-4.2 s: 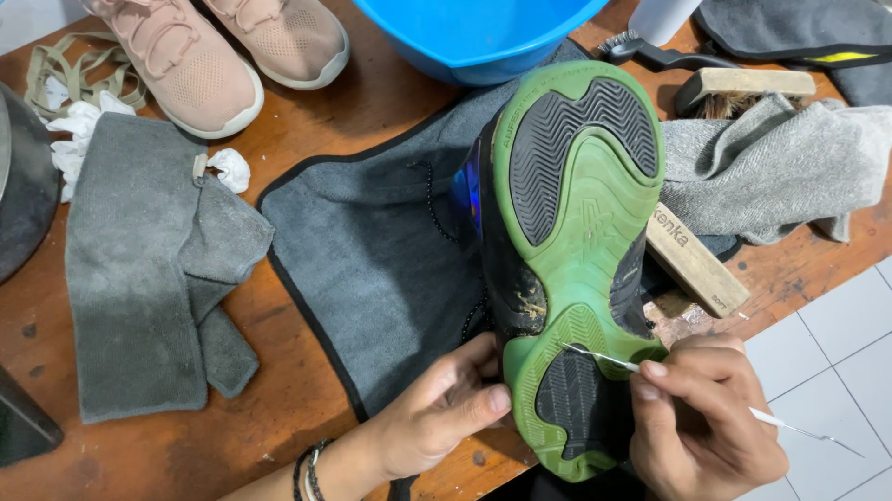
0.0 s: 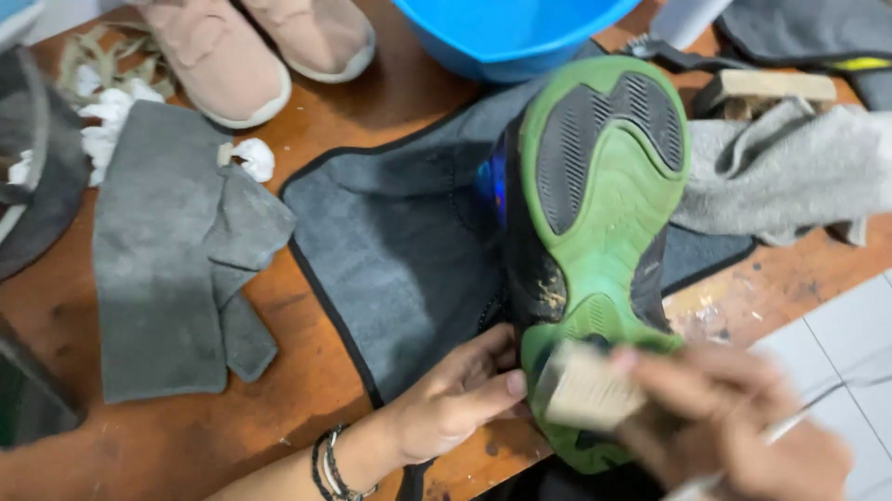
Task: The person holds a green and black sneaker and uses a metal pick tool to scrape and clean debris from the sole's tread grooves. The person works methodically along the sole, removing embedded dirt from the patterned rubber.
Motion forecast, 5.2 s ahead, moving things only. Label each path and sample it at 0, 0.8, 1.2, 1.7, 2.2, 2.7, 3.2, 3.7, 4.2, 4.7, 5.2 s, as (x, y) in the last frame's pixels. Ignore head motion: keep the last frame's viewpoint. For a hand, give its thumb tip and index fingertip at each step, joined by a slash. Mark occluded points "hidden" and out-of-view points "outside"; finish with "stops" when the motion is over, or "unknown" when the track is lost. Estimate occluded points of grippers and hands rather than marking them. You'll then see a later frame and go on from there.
white-handled metal pick: (746, 448) (771, 236) (759, 377) (708, 405) (708, 403) (698, 401) (707, 403) (730, 354) (730, 375) (724, 425) (723, 428)
wooden Kenka brush: (596, 388) (751, 210) stops
left hand: (525, 380)/(523, 376) (522, 373)/(549, 355) (522, 376)/(540, 365) (524, 376)/(547, 364) (524, 375)/(545, 366) (525, 377)/(549, 358) stops
right hand: (635, 433)/(622, 405) (717, 215)/(784, 229) (785, 391)/(801, 374) (666, 413)/(690, 417) (663, 406)/(697, 418) (656, 400)/(687, 418) (663, 403)/(704, 420) (730, 373)/(755, 376) (694, 386)/(693, 379) (693, 427)/(748, 421) (677, 437)/(759, 431)

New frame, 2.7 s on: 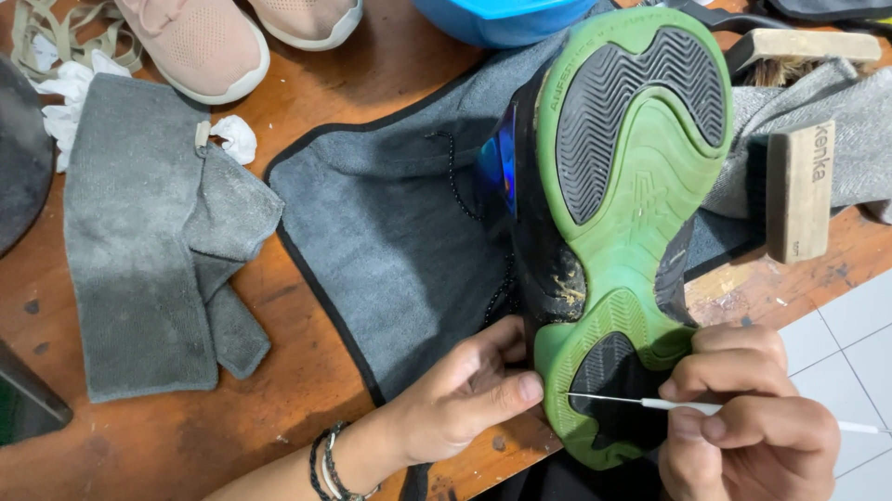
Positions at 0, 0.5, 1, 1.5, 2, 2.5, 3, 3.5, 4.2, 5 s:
white-handled metal pick: (739, 412) (750, 415) (783, 363) (779, 385) (766, 437) (765, 441) (753, 439) (732, 457) (712, 477) (712, 477)
right hand: (689, 409)/(724, 430) (697, 412)/(744, 433) (779, 382)/(818, 393) (737, 397)/(732, 387) (728, 436)/(797, 436) (708, 446)/(811, 449) (743, 446)/(812, 426) (730, 460)/(800, 454) (703, 460)/(688, 447) (701, 463)/(689, 451)

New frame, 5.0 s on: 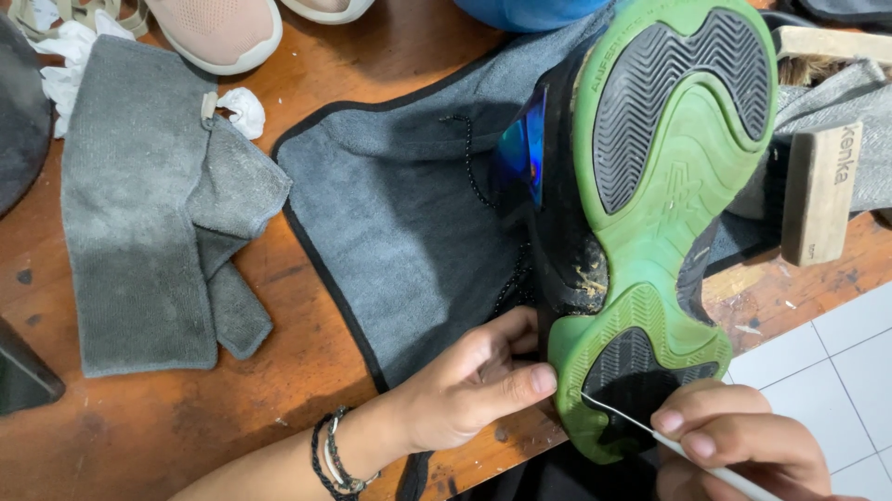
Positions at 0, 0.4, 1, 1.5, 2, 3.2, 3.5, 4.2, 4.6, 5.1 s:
white-handled metal pick: (728, 477) (727, 476) (729, 477) (735, 476) (736, 444) (701, 476) (705, 476) (712, 477) (661, 489) (648, 489)
right hand: (718, 463)/(704, 451) (718, 463)/(753, 448) (721, 463)/(708, 454) (740, 472)/(774, 462) (750, 469)/(778, 460) (672, 438)/(665, 424) (677, 434)/(669, 420) (681, 436)/(682, 423) (653, 491)/(651, 491) (628, 478)/(610, 461)

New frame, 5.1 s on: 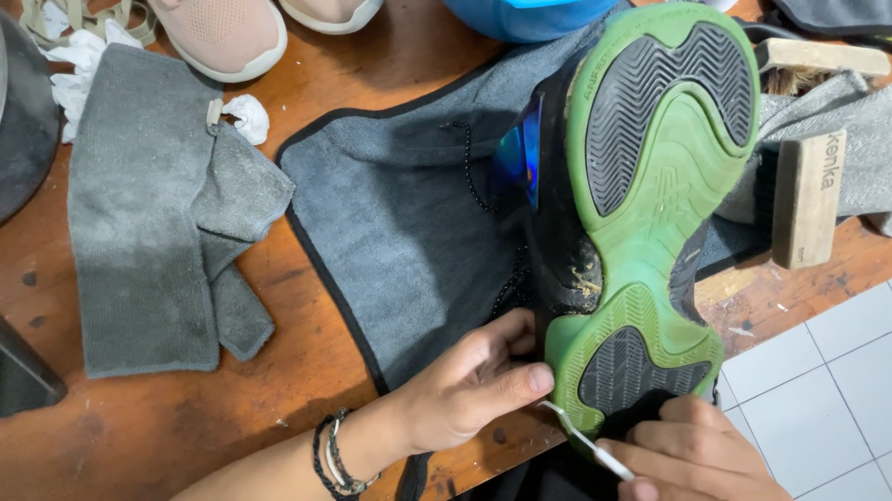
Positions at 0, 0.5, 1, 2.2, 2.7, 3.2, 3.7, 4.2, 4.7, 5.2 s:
white-handled metal pick: (644, 486) (724, 474) (740, 450) (743, 445) (745, 447) (744, 448) (743, 446) (743, 446) (735, 447) (735, 447)
left hand: (551, 373)/(555, 366) (550, 371)/(573, 351) (555, 373)/(570, 360) stops
right hand: (625, 475)/(607, 459) (691, 464)/(711, 449) (711, 441)/(746, 448) (691, 412)/(718, 417) stops

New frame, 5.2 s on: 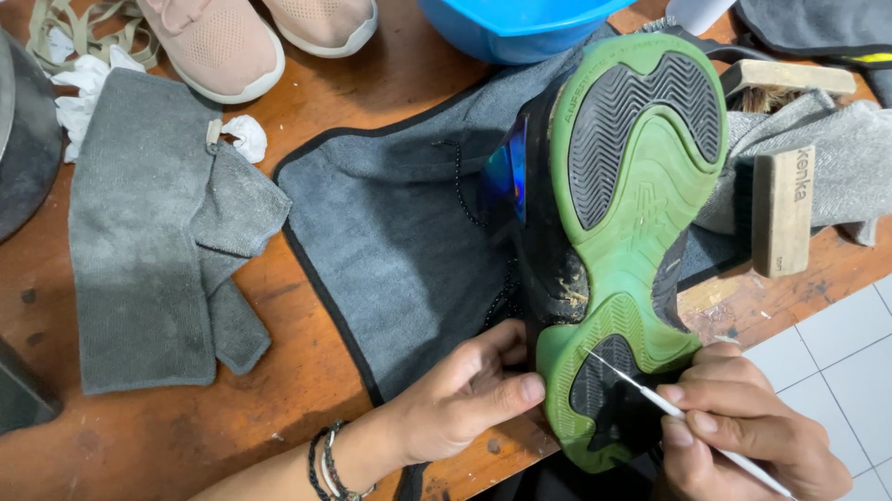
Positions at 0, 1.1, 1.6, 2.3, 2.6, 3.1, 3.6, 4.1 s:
white-handled metal pick: (718, 447) (670, 483) (702, 454) (702, 478) (648, 487) (739, 449) (722, 447) (708, 458)
right hand: (672, 416)/(697, 420) (635, 453)/(646, 471) (659, 427)/(683, 439) (659, 462)/(694, 467) (611, 476)/(633, 481) (710, 436)/(744, 455) (679, 418)/(693, 410) (662, 429)/(672, 430)

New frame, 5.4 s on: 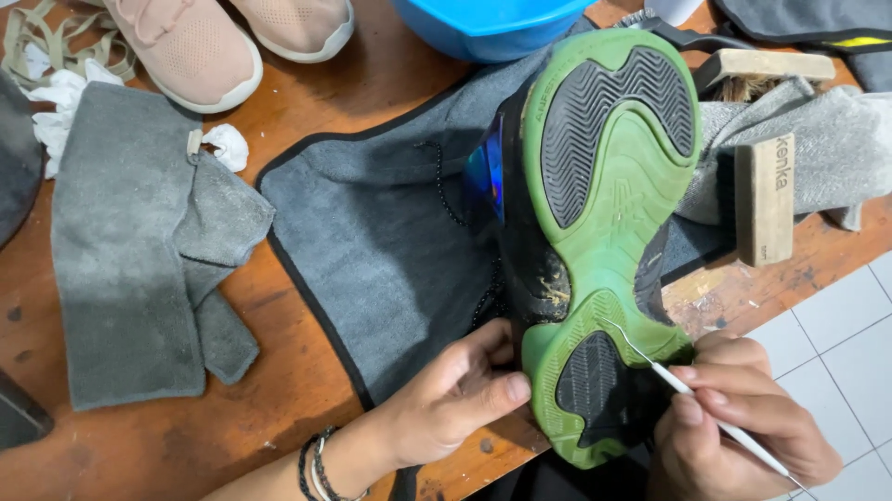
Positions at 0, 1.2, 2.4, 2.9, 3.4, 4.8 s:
white-handled metal pick: (721, 420) (641, 477) (724, 439) (715, 436) (667, 457) (811, 423)
right hand: (682, 389)/(706, 400) (642, 461)/(608, 475) (692, 409)/(721, 427) (675, 404)/(708, 423) (633, 417)/(646, 450) (799, 484)/(809, 453)

